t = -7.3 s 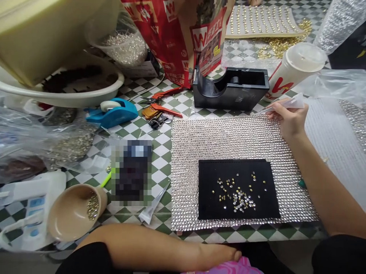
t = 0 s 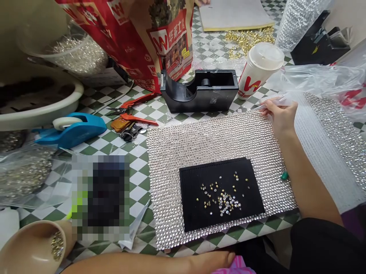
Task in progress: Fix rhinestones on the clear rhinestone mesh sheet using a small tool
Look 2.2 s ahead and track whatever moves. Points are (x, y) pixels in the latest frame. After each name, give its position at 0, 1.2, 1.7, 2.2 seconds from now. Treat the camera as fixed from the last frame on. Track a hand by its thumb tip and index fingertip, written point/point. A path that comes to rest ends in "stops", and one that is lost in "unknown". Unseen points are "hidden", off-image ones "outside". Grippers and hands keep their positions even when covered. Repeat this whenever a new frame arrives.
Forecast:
small white glue tube with fine nozzle: (280, 101) (280, 101) (284, 100) (287, 101)
left hand: (220, 260)/(226, 253) (195, 244)/(191, 240) (219, 258)/(223, 247) (222, 259)/(223, 250)

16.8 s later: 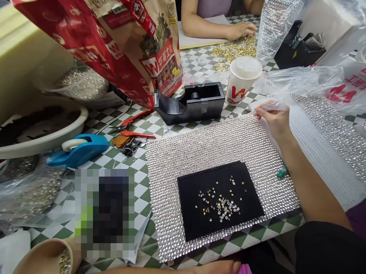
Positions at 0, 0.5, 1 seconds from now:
right hand: (252, 109)/(257, 110) (263, 105)/(258, 106) (276, 98)/(262, 105)

